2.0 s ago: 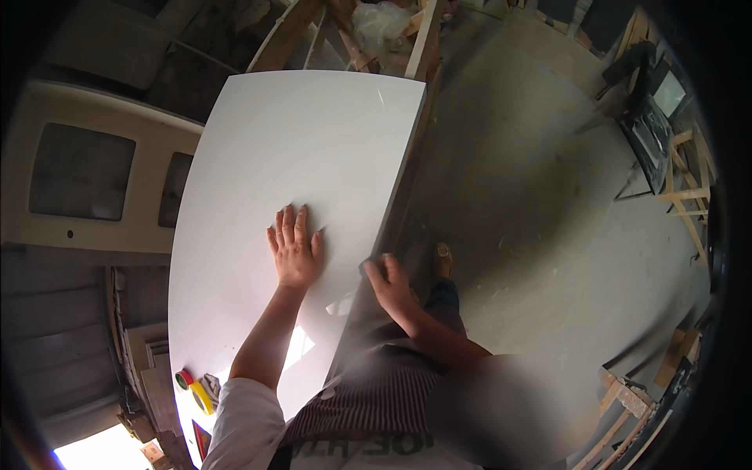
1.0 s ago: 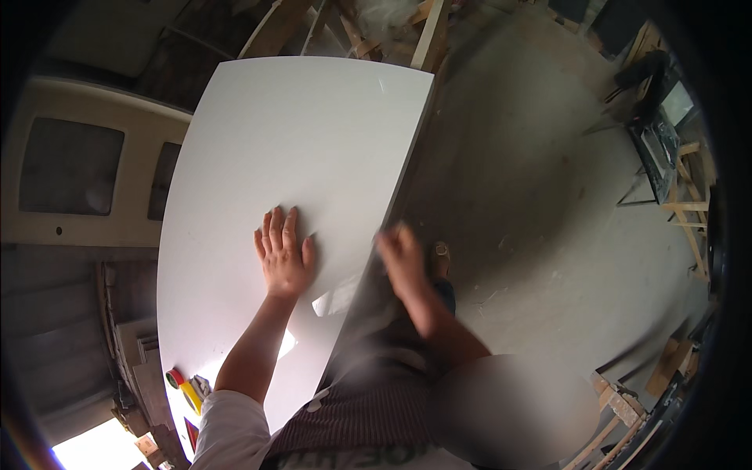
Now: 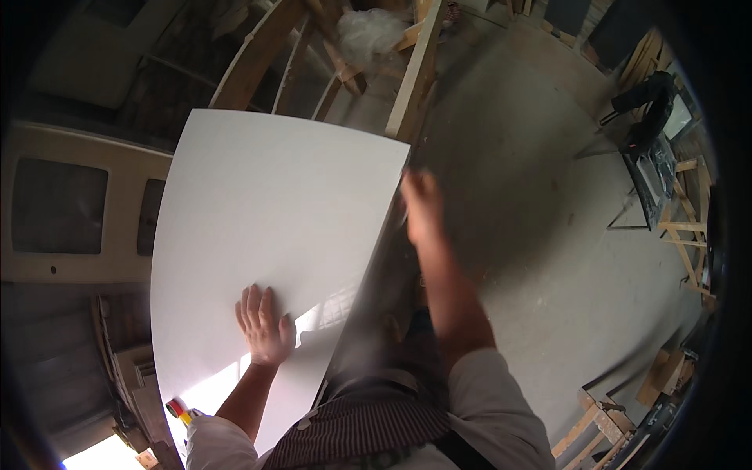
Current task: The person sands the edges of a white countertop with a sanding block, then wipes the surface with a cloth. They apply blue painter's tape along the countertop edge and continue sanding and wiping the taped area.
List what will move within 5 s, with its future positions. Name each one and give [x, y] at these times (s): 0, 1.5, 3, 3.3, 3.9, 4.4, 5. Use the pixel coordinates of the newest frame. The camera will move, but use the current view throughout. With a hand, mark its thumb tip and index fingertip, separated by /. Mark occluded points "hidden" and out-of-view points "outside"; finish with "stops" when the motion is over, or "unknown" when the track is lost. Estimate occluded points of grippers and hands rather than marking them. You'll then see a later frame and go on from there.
blue sandpaper strip: [405, 175] [385, 246] [530, 228] [455, 224] [332, 233] [330, 246] [330, 244]
left hand: [282, 318]/[266, 290] [282, 325]/[265, 297] [410, 271]/[395, 265] [468, 219]/[463, 226] [314, 230]/[309, 241] stops
right hand: [405, 174]/[404, 184] [381, 241]/[391, 241] [542, 216]/[540, 209] [523, 168]/[515, 160] [447, 135]/[445, 136] [428, 149]/[429, 149] [411, 146]/[401, 138]

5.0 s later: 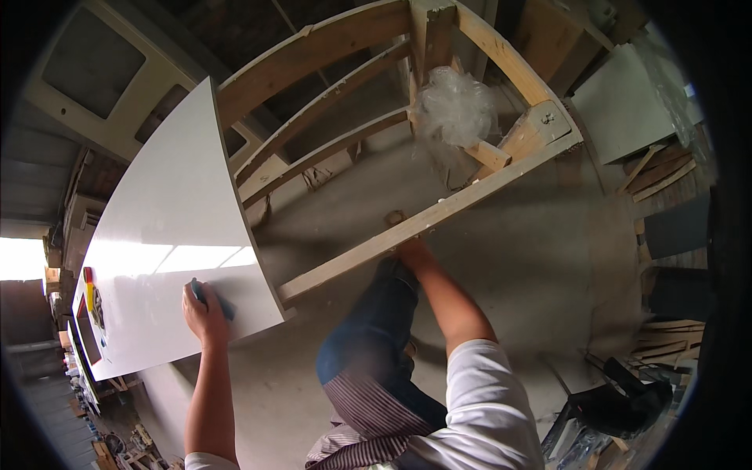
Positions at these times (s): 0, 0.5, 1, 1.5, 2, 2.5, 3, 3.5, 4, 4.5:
right hand: [387, 244]/[387, 228] [385, 236]/[385, 222] [382, 244]/[382, 226] [393, 242]/[396, 225] [398, 222]/[405, 206] [400, 220]/[410, 204] [395, 226]/[405, 210] [411, 250]/[415, 251] [413, 282]/[418, 279] [428, 267]/[418, 274]

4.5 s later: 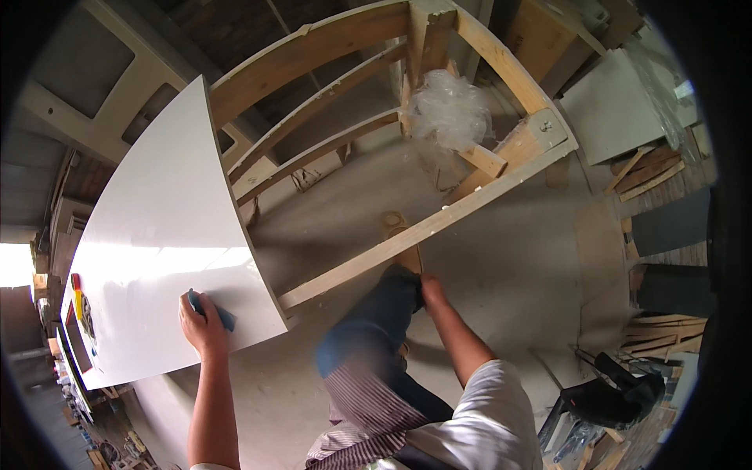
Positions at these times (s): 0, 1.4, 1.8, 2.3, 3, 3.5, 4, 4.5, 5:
blue sandpaper strip: [210, 310] [212, 318] [212, 316] [223, 307] [231, 297] [234, 300] [238, 310] [223, 313] [200, 319]
right hand: [421, 270]/[411, 277] [407, 304]/[401, 307] [444, 287]/[447, 287] [455, 336]/[453, 341] [465, 314]/[463, 315] [411, 316]/[411, 303] [380, 290]/[381, 287] [417, 294]/[418, 296] [371, 338]/[368, 336]

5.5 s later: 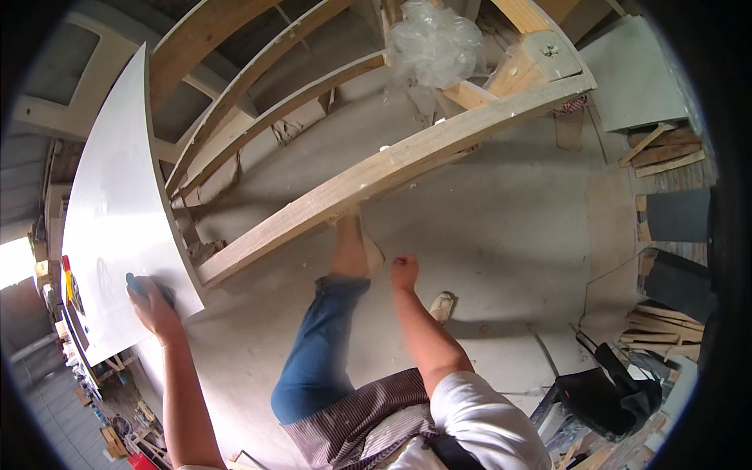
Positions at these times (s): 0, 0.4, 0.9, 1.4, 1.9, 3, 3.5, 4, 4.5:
blue sandpaper strip: [150, 289] [159, 289] [163, 290] [156, 290] [168, 286] [183, 263] [306, 378] [258, 359] [214, 330]
left hand: [143, 279]/[136, 276] [147, 279]/[147, 279] [150, 282]/[151, 286] [145, 279]/[145, 282] [150, 276]/[151, 282] [172, 265]/[165, 261] [292, 375]/[286, 368] [246, 360]/[236, 352] [198, 329]/[197, 323]
right hand: [395, 258]/[395, 257] [316, 292]/[318, 283] [317, 268]/[319, 261] [327, 239]/[326, 229] [344, 258]/[345, 250] [185, 240]/[177, 223] [180, 318]/[154, 311] [155, 223]/[143, 223] [152, 192]/[142, 188]

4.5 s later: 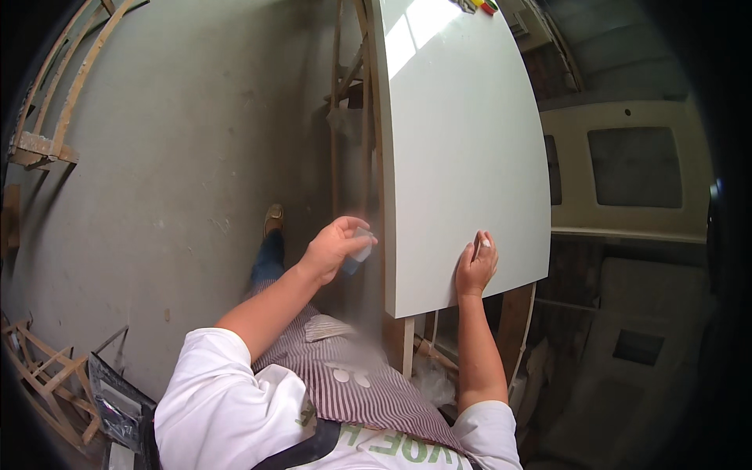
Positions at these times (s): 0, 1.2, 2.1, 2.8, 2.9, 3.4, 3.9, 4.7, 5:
blue sandpaper strip: [358, 251] [374, 291] [386, 270] [387, 186] [391, 250] [394, 236] [391, 246] [385, 90] [392, 223]
left hand: [367, 238]/[367, 224] [381, 286]/[380, 283] [396, 268]/[385, 269] [394, 185]/[381, 190] [397, 249]/[383, 252] [400, 235]/[384, 238] [399, 242]/[384, 244] [387, 96]/[375, 102] [396, 204]/[380, 207]

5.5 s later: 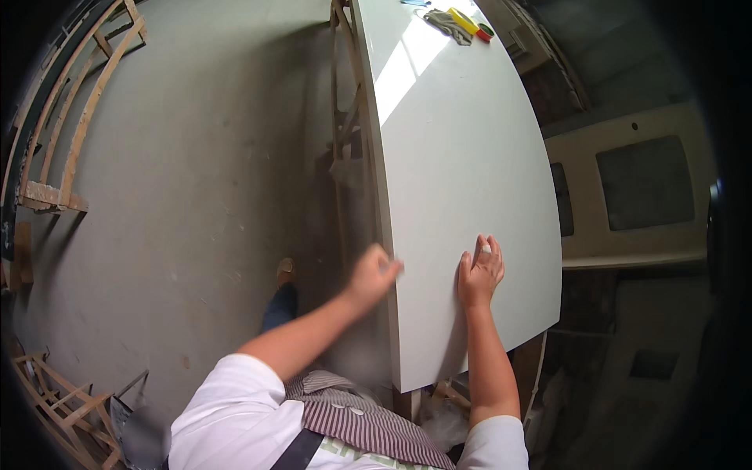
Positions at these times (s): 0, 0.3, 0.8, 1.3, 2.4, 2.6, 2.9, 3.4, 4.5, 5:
blue sandpaper strip: [392, 267] [369, 316] [349, 315] [399, 278] [415, 224] [397, 220] [402, 208] [389, 194] [404, 159] [406, 138]
left hand: [399, 263]/[382, 265] [369, 305]/[362, 312] [356, 304]/[352, 304] [377, 278]/[371, 284] [384, 225]/[385, 234] [379, 219]/[381, 225] [380, 206]/[383, 213] [377, 191]/[379, 197] [377, 158]/[379, 167] [376, 142]/[378, 149]
right hand: [467, 255]/[482, 238] [450, 261]/[462, 246] [344, 330]/[354, 303] [426, 276]/[431, 279] [430, 213]/[441, 225] [421, 207]/[432, 218] [424, 194]/[436, 206] [414, 180]/[427, 190] [416, 146]/[428, 158] [421, 126]/[432, 134]

